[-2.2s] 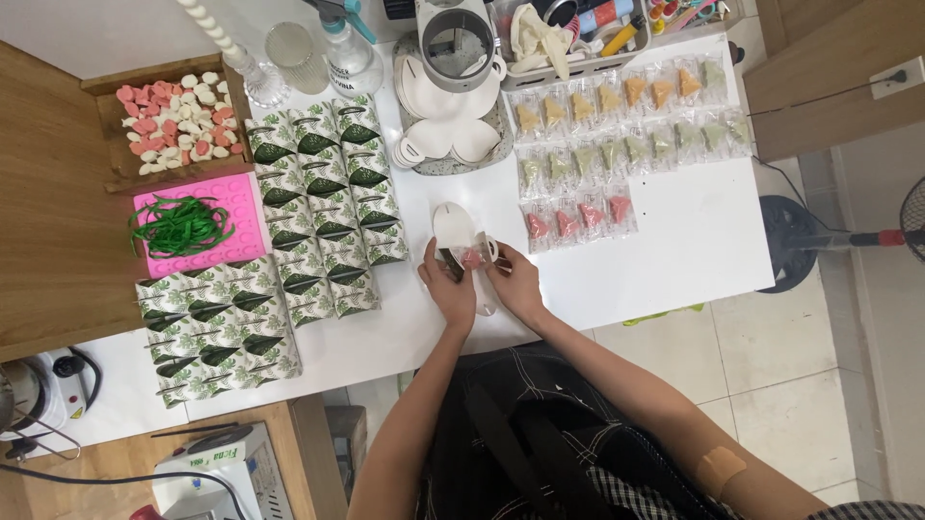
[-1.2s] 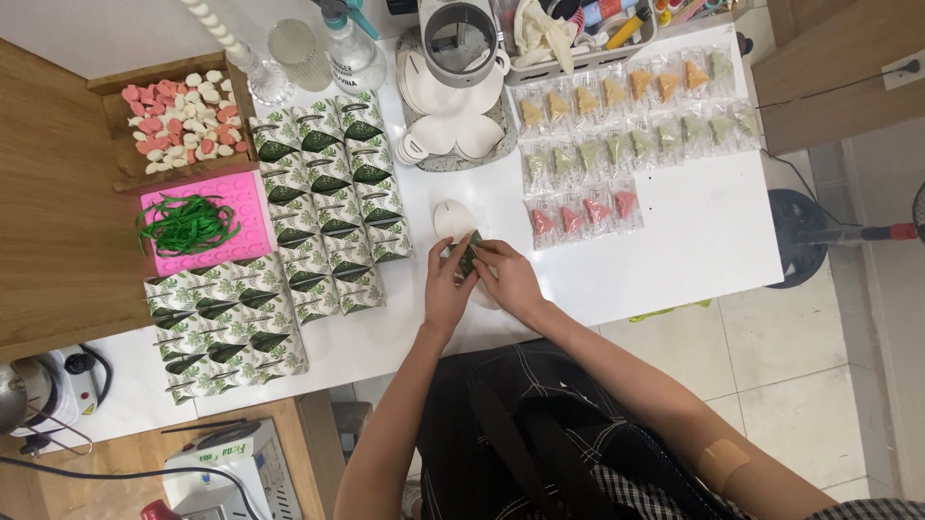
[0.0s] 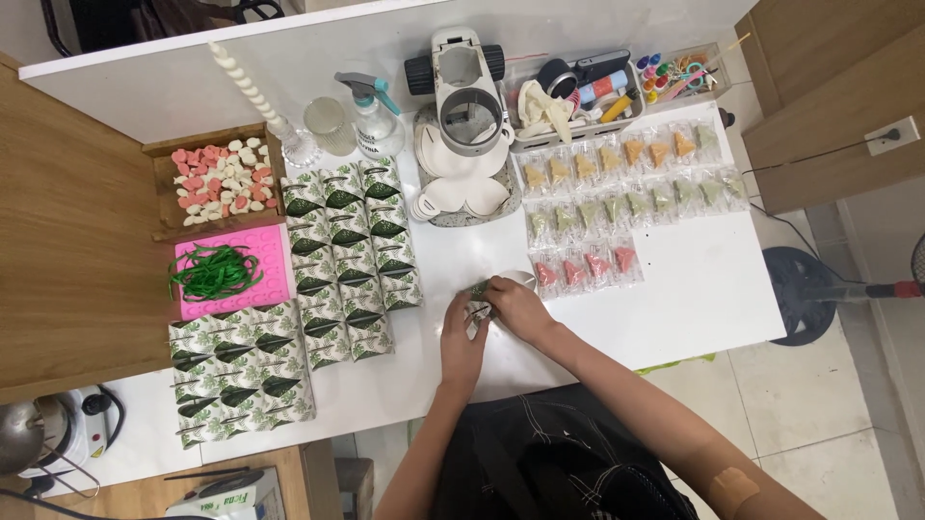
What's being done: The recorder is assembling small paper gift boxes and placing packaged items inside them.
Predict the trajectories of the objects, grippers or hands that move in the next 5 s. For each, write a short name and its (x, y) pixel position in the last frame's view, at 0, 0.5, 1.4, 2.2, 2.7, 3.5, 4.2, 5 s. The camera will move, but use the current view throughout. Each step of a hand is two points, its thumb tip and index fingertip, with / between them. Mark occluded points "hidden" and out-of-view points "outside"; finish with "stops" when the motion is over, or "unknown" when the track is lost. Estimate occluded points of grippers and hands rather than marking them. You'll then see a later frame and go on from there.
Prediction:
leaf-print paper gift box: (483, 300) (480, 304) (484, 300) (482, 289) (486, 288) (490, 286) (475, 306) (402, 329)
left hand: (486, 318)/(462, 291) (480, 321)/(475, 302) (483, 313)/(475, 303) (468, 307)/(420, 289) (476, 310)/(472, 281) (486, 296)/(484, 284) (478, 325)/(475, 311) (422, 348)/(395, 352)
right hand: (492, 309)/(486, 300) (491, 309)/(485, 300) (494, 299)/(492, 287) (503, 295)/(503, 290) (499, 294)/(497, 287) (503, 289)/(501, 280) (485, 322)/(482, 285) (423, 329)/(432, 299)

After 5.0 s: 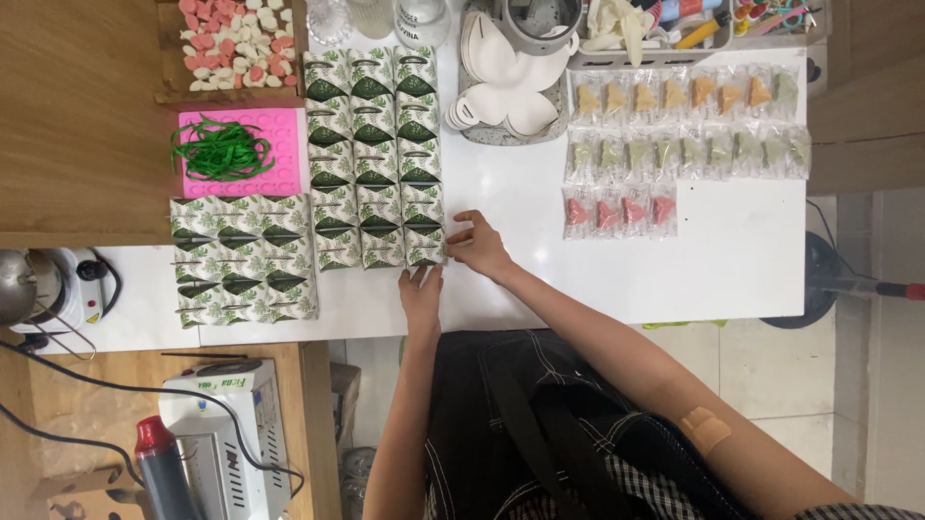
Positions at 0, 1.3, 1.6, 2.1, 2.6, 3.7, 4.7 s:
leaf-print paper gift box: (425, 244) (441, 235) stops
leaf-print paper gift box: (510, 91) (524, 81) (561, 114) (519, 203) (505, 204) (499, 212) (512, 206)
red cone in clear packet: (662, 211) (662, 211) (662, 211) (662, 211) (665, 195) (505, 208) (520, 209)
left hand: (439, 268)/(408, 268) (493, 255)/(489, 246) (478, 243)/(483, 242) (487, 239)/(487, 244) (488, 242)/(483, 245) (508, 211)/(471, 209) (507, 219)/(491, 180)
right hand: (446, 248)/(458, 218) (572, 125)/(571, 120) (570, 182)/(573, 173) (585, 222)/(585, 208) (661, 190)/(669, 193) (514, 208)/(512, 185) (528, 216)/(535, 196)

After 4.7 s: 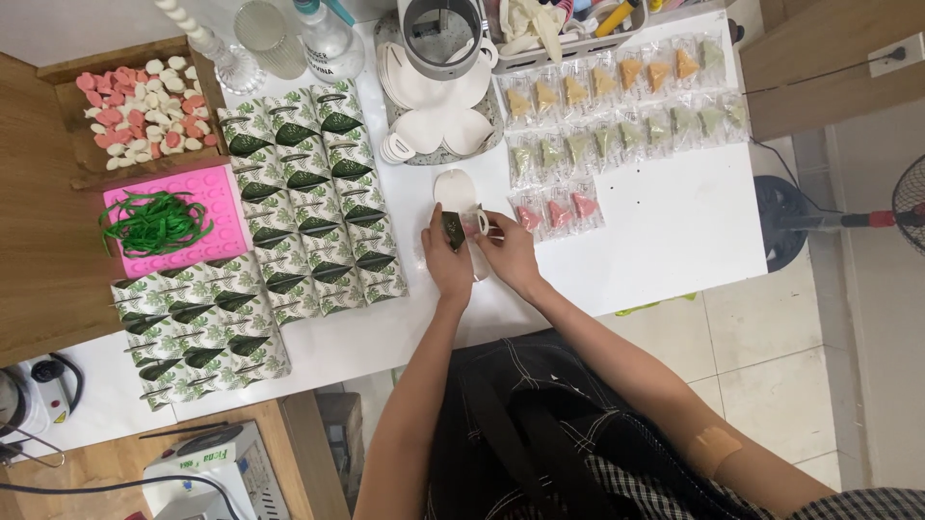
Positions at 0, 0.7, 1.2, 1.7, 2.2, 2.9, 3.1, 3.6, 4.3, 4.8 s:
leaf-print paper gift box: (462, 225) (460, 222) (463, 225) (467, 224) (468, 225) (471, 227) (473, 236) (467, 232) (479, 226) (481, 224)
left hand: (460, 239)/(436, 205) (472, 249)/(459, 205) (449, 248)/(415, 222) (461, 243)/(454, 216) (470, 241)/(466, 221) (474, 241)/(465, 231) (480, 250)/(461, 234) (461, 250)/(409, 234) (475, 234)/(472, 226) (481, 233)/(474, 221)
right hand: (478, 234)/(481, 212) (472, 232)/(468, 215) (481, 233)/(468, 224) (478, 230)/(472, 222) (482, 227)/(474, 216) (486, 223)/(495, 213) (474, 232)/(491, 252) (488, 234)/(487, 229) (495, 228)/(491, 212) (496, 224)/(497, 208)

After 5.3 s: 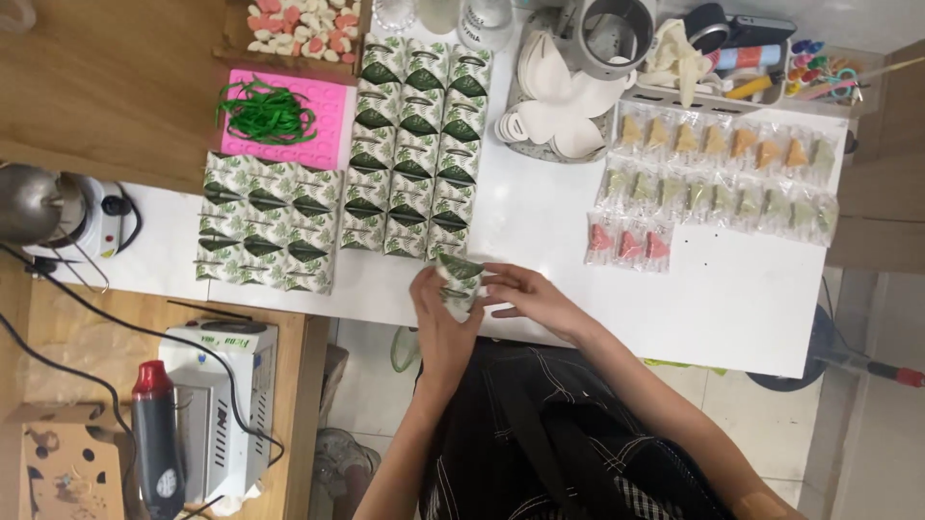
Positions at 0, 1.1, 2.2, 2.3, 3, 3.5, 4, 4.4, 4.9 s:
leaf-print paper gift box: (458, 285) (356, 272) stops
leaf-print paper gift box: (564, 110) (564, 110) (561, 125) (567, 124) (519, 242) (524, 230) stops
red cone in clear packet: (656, 247) (656, 247) (656, 247) (656, 247) (656, 247) (660, 252) (557, 239) (523, 239) (531, 237)
left hand: (481, 301)/(440, 266) (374, 281)/(331, 285) (506, 282)/(479, 250) (513, 273)/(490, 244) (516, 280)/(514, 266) (514, 273)/(489, 254) (513, 271)/(482, 246) (517, 266)/(486, 239) (528, 249)/(485, 235)
right hand: (491, 290)/(484, 268) (431, 308)/(428, 286) (596, 175)/(593, 177) (594, 171)/(595, 170) (619, 258)/(621, 248) (664, 255)/(668, 255) (568, 244)/(570, 218) (527, 242)/(530, 226) (549, 239)/(565, 212)

